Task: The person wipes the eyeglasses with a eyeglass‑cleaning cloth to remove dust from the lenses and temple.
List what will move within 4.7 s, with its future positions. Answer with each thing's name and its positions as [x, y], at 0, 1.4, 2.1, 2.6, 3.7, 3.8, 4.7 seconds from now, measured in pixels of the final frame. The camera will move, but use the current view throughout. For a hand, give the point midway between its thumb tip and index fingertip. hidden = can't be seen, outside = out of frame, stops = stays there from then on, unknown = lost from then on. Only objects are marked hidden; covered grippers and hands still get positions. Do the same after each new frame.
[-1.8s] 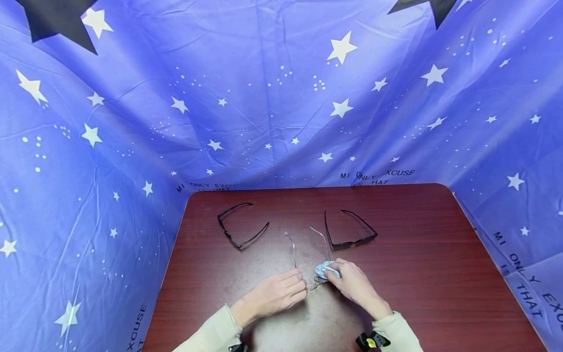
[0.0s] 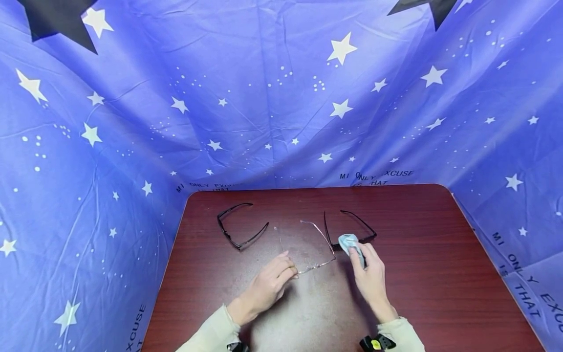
thin metal-framed eyeglasses: [313, 267] [311, 248] [320, 254] [319, 253] [316, 254] [315, 254] [297, 240]
light blue cleaning cloth: [350, 245] [317, 262] [312, 265] [308, 264] [306, 265] [310, 265] [304, 273]
left hand: [305, 276] [298, 266] [304, 271] [304, 270] [300, 270] [300, 270] [295, 267]
right hand: [359, 249] [323, 265] [319, 269] [315, 268] [314, 273] [317, 271] [310, 280]

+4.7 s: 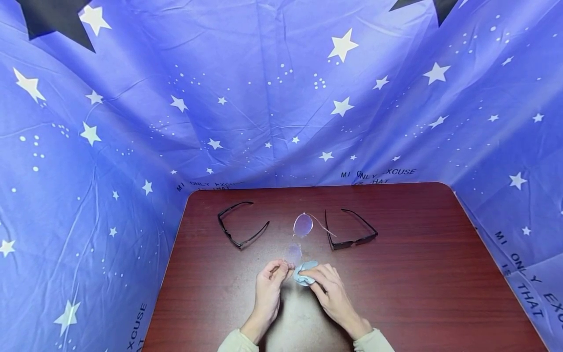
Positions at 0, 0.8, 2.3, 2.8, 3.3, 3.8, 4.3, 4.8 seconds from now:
thin metal-framed eyeglasses: [297, 240] [300, 239] [297, 241] [301, 240] [298, 241] [303, 247] [322, 270] [323, 265]
light blue cleaning cloth: [304, 273] [308, 278] [306, 276] [320, 268] [317, 280] [323, 265] [329, 255] [340, 252]
left hand: [296, 267] [301, 268] [300, 271] [301, 271] [299, 270] [304, 277] [318, 296] [312, 288]
right hand: [310, 280] [316, 277] [315, 278] [327, 273] [325, 282] [330, 268] [339, 253] [350, 252]

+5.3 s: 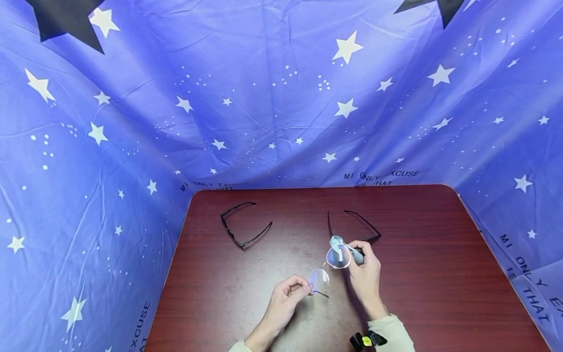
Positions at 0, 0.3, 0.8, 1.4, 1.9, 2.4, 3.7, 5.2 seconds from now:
thin metal-framed eyeglasses: [327, 266] [325, 263] [327, 267] [325, 267] [319, 264] [319, 265] [325, 274] [319, 256]
light blue cleaning cloth: [343, 249] [346, 249] [347, 249] [350, 251] [353, 258] [356, 251] [346, 255] [354, 280]
left hand: [316, 291] [314, 288] [316, 289] [313, 289] [307, 285] [308, 288] [310, 292] [306, 275]
right hand: [355, 249] [357, 249] [359, 250] [360, 252] [363, 258] [368, 252] [356, 252] [365, 274]

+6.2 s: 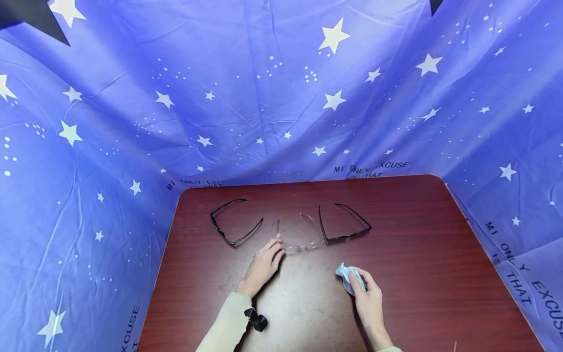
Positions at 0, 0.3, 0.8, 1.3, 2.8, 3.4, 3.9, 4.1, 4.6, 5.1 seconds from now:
light blue cleaning cloth: [348, 277] [347, 277] [345, 278] [345, 278] [312, 252] [311, 248] [302, 258] [308, 252] stops
black sunglasses with yellow mirrored lenses: [222, 233] [222, 233] [222, 233] [219, 232] [281, 238] [306, 242] [312, 245] stops
left hand: [292, 252] [288, 252] [255, 244] [240, 241] [271, 258] [293, 257] [297, 256] stops
right hand: [359, 272] [359, 272] [357, 273] [357, 273] [325, 250] [316, 251] [303, 262] [311, 254] stops

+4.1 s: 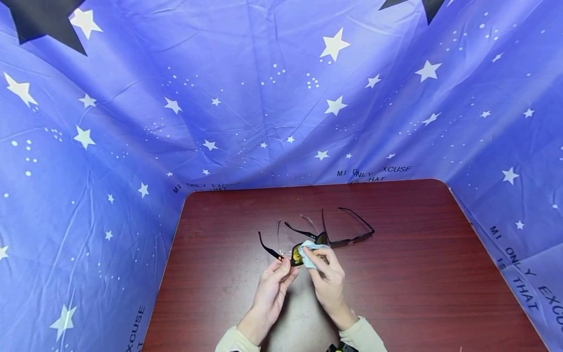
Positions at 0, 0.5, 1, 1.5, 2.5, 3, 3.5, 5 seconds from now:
light blue cleaning cloth: [311, 253] [314, 250] [312, 252] [305, 256] [306, 258] [323, 250] [332, 246] [338, 245]
right hand: [313, 255] [316, 252] [317, 256] [311, 259] [312, 263] [326, 256] [338, 250] [342, 250]

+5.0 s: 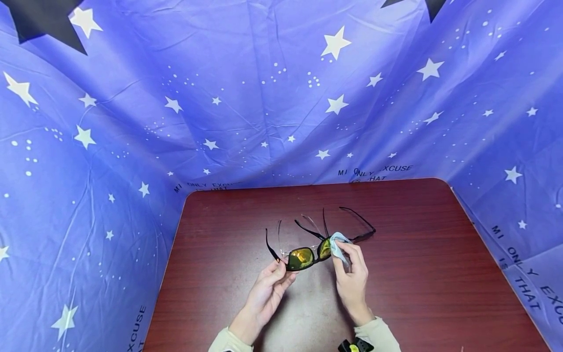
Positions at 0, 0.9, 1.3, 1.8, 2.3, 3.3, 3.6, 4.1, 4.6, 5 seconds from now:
light blue cleaning cloth: [339, 244] [339, 243] [325, 252] [343, 240] [343, 242] [306, 267] stops
black sunglasses with yellow mirrored lenses: [316, 252] [315, 252] [315, 251] [317, 254] [315, 261] [309, 259] stops
left hand: [294, 263] [294, 262] [293, 261] [296, 266] [305, 280] [313, 291] stops
right hand: [343, 250] [343, 248] [331, 257] [348, 245] [350, 247] [312, 275] [309, 280] [315, 274] stops

